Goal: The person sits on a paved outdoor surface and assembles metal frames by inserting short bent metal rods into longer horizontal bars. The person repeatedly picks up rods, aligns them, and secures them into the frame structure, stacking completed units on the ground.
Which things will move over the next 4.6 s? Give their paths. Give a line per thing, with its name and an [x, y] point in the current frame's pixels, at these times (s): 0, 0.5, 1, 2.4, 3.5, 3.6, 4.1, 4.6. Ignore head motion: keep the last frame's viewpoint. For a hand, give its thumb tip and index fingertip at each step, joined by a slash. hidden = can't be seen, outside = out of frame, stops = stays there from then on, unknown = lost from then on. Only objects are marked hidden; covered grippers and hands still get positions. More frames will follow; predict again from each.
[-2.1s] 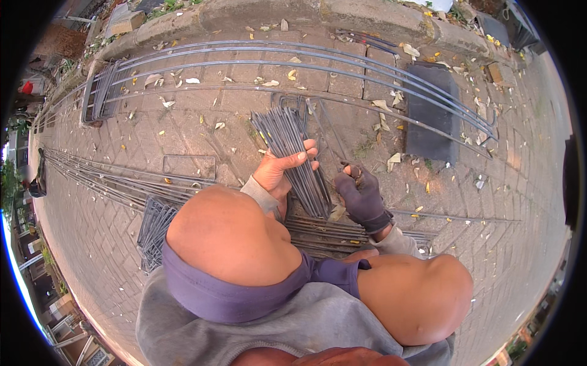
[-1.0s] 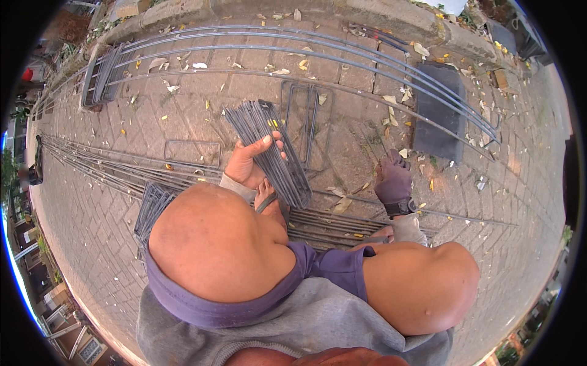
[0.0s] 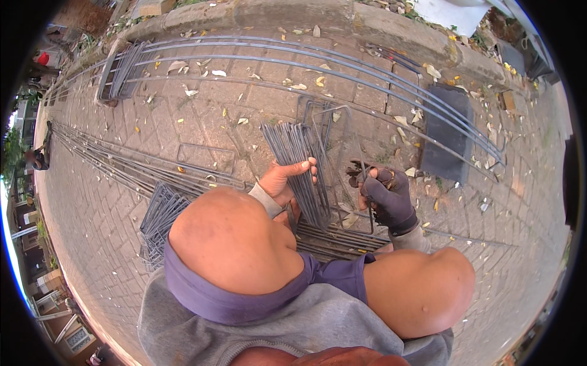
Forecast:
thick bundle of rectangular steel stirrups: [297, 172] [294, 175] [276, 169] [291, 168] [311, 146] [305, 139] [260, 122] [493, 95]
single rectangular steel stirrup: [347, 167] [312, 174] hidden hidden hidden hidden hidden hidden
small bunch of steel stirrups: [315, 130] [315, 130] [314, 130] [318, 132] [406, 183] [409, 188] [421, 201] [424, 211]
left hand: [306, 165]/[308, 155] [301, 170]/[303, 160] [283, 167]/[283, 158] [294, 165]/[296, 155] [318, 165]/[324, 155] [312, 159]/[319, 150] [256, 117]/[261, 109] [513, 100]/[507, 93]
right hand: [366, 180]/[362, 185] [331, 172]/[328, 180] [310, 158]/[327, 159] [332, 167]/[336, 167] [421, 209]/[425, 217] [430, 217]/[430, 225] [436, 226]/[438, 219] [504, 191]/[509, 172]

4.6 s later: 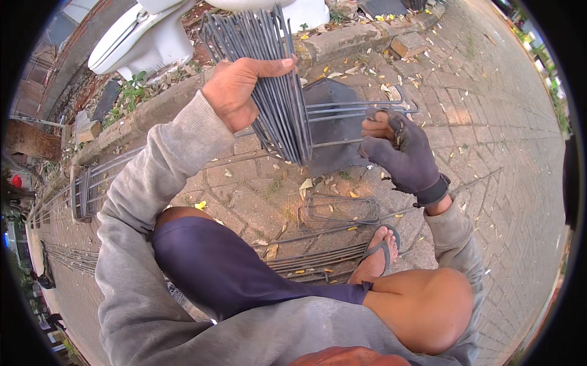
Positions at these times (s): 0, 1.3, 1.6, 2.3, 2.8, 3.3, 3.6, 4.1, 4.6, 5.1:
thick bundle of rectangular steel stirrups: [266, 82] [460, 116] [441, 106] [429, 107] [412, 114] [414, 117] [412, 124] [409, 124] [408, 126] [410, 135]
long hooked steel bars: [229, 139] [238, 134] [236, 132] [236, 137] [238, 144] [239, 149] [242, 151] [242, 147] stops
left hand: [286, 64]/[290, 62] [247, 151]/[254, 144] [236, 130]/[246, 113] [234, 128]/[248, 114] [234, 135]/[249, 120] [235, 140]/[248, 126] [236, 140]/[250, 126] [236, 139]/[248, 124] [252, 155]/[262, 138] [251, 146]/[267, 124]
right hand: [368, 146]/[371, 123] [460, 123]/[458, 122] [439, 116]/[440, 115] [432, 122]/[430, 120] [430, 131]/[427, 125] [431, 132]/[429, 126] [426, 143]/[426, 135] [425, 143]/[424, 139] [419, 146]/[420, 144] [412, 151]/[412, 141]

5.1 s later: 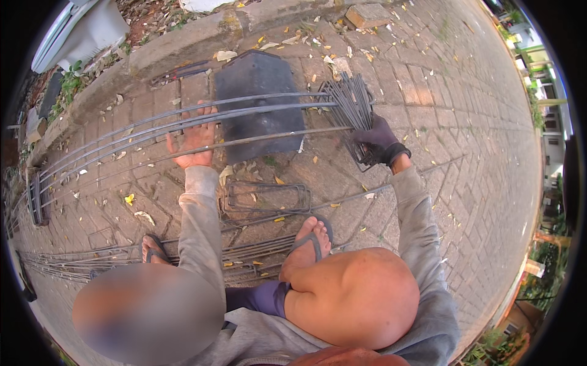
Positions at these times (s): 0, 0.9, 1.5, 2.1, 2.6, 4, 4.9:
thick bundle of rectangular steel stirrups: [352, 114] [337, 91] [336, 102] [326, 112] [238, 101] [173, 127] [127, 138]
small bunch of steel stirrups: [267, 200] [267, 200] [267, 200] [267, 200] [267, 200] [260, 195] [344, 168]
long hooked steel bars: [179, 129] [177, 120] [173, 125] [177, 122] [165, 111] [160, 117] [160, 117]
left hand: [165, 134]/[185, 107] [164, 127]/[182, 113] [152, 135]/[166, 118] [150, 125]/[166, 103] [145, 112]/[160, 87] [195, 121]/[176, 91] [288, 180]/[291, 171]
right hand: [353, 134]/[354, 122] [344, 108]/[343, 92] [336, 122]/[346, 105] [336, 124]/[333, 122] [234, 127]/[251, 106] [273, 206]/[275, 196] [356, 174]/[353, 179]

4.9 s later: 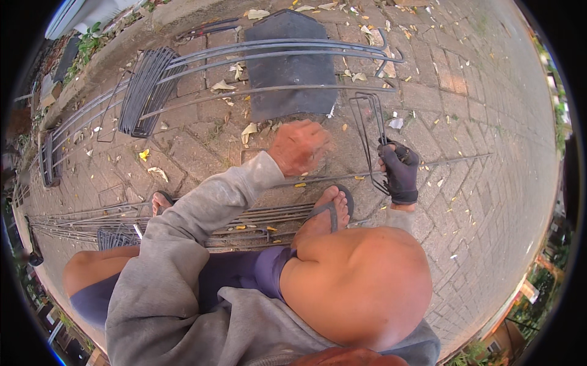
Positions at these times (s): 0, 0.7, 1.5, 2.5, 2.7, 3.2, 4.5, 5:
small bunch of steel stirrups: [374, 139] [376, 142] [372, 140] [396, 114] [403, 117] [387, 124] [356, 142] [400, 117]
single rectangular steel stirrup: hidden [344, 126] [322, 110] [381, 170] [368, 164] [330, 128] hidden hidden
left hand: [315, 144]/[320, 135] [315, 140]/[325, 129] [316, 96]/[317, 85] [363, 210]/[368, 192] [367, 199]/[368, 194] [347, 132]/[355, 130] [360, 129]/[366, 122] [372, 117]/[377, 109]
right hand: [386, 148]/[382, 153] [384, 145]/[381, 151] [370, 138]/[368, 139] [388, 124]/[387, 124] [384, 122]/[384, 125] [379, 132]/[372, 136] [383, 140]/[377, 141] [419, 136]/[411, 151]

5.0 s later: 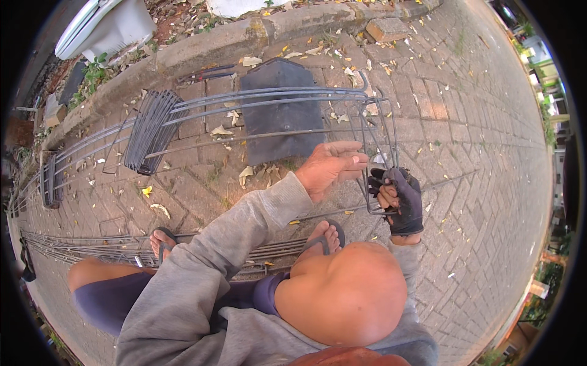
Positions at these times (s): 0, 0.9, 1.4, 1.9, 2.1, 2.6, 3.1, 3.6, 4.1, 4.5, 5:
small bunch of steel stirrups: [378, 154] [373, 100] [366, 111] [369, 109] [371, 111] [372, 107] [388, 105] [289, 116] [236, 128] stops
dark gray roof tile: [282, 111] [282, 111] [282, 111] [282, 111] [282, 111] [282, 111] [282, 111] [282, 111] [281, 110] [296, 116] [358, 119]
left hand: [354, 156]/[359, 148] [257, 168]/[262, 167] [183, 142]/[191, 130] [187, 119]/[192, 98] [187, 118]/[190, 97] [177, 120]/[180, 95] [170, 119]/[175, 93] [174, 119]/[178, 93] [175, 116]/[179, 91] [173, 118]/[177, 95] [179, 116]/[183, 95]
right hand: [397, 167]/[391, 182] [386, 102]/[389, 111] [375, 126]/[374, 134] [374, 121]/[377, 132] [369, 119]/[372, 131] [385, 106]/[387, 114] [402, 126]/[403, 134] [303, 141]/[300, 149] [314, 155]/[299, 155] [341, 138]/[336, 135] [384, 158]/[382, 153]

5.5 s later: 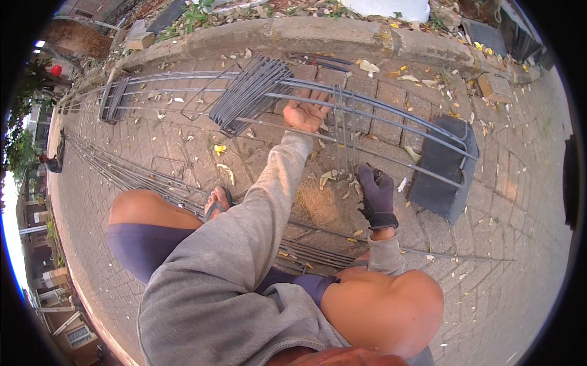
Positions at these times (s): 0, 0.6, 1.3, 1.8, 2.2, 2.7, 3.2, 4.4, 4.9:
thick bundle of rectangular steel stirrups: [250, 94] [250, 94] [250, 94] [247, 93] [250, 93] [232, 95] [187, 88] [191, 88] [192, 87]
small bunch of steel stirrups: [344, 128] [344, 128] [344, 128] [338, 125] [332, 129] [358, 129] [349, 119] [268, 110] [268, 110]
long hooked steel bars: [284, 94] [273, 98] stops
single rectangular steel stirrup: hidden [413, 147] [390, 123] [390, 123] [390, 123] [390, 123] [390, 123] hidden hidden
single rectangular steel stirrup: hidden hidden hidden hidden [315, 107] [269, 91] stops
left hand: [298, 96]/[311, 85] [341, 170]/[345, 176] [251, 74]/[236, 56] [238, 96]/[228, 68] [259, 109]/[244, 65] [238, 105]/[220, 64] [194, 95]/[174, 74] [205, 88]/[183, 75] [204, 92]/[184, 75]
right hand: [364, 169]/[360, 176] [405, 166]/[408, 175] [391, 156]/[404, 166] [346, 131]/[359, 131] [324, 109]/[338, 113] [363, 123]/[380, 128] [356, 110]/[367, 121] [203, 91]/[209, 97] [219, 92]/[224, 99]

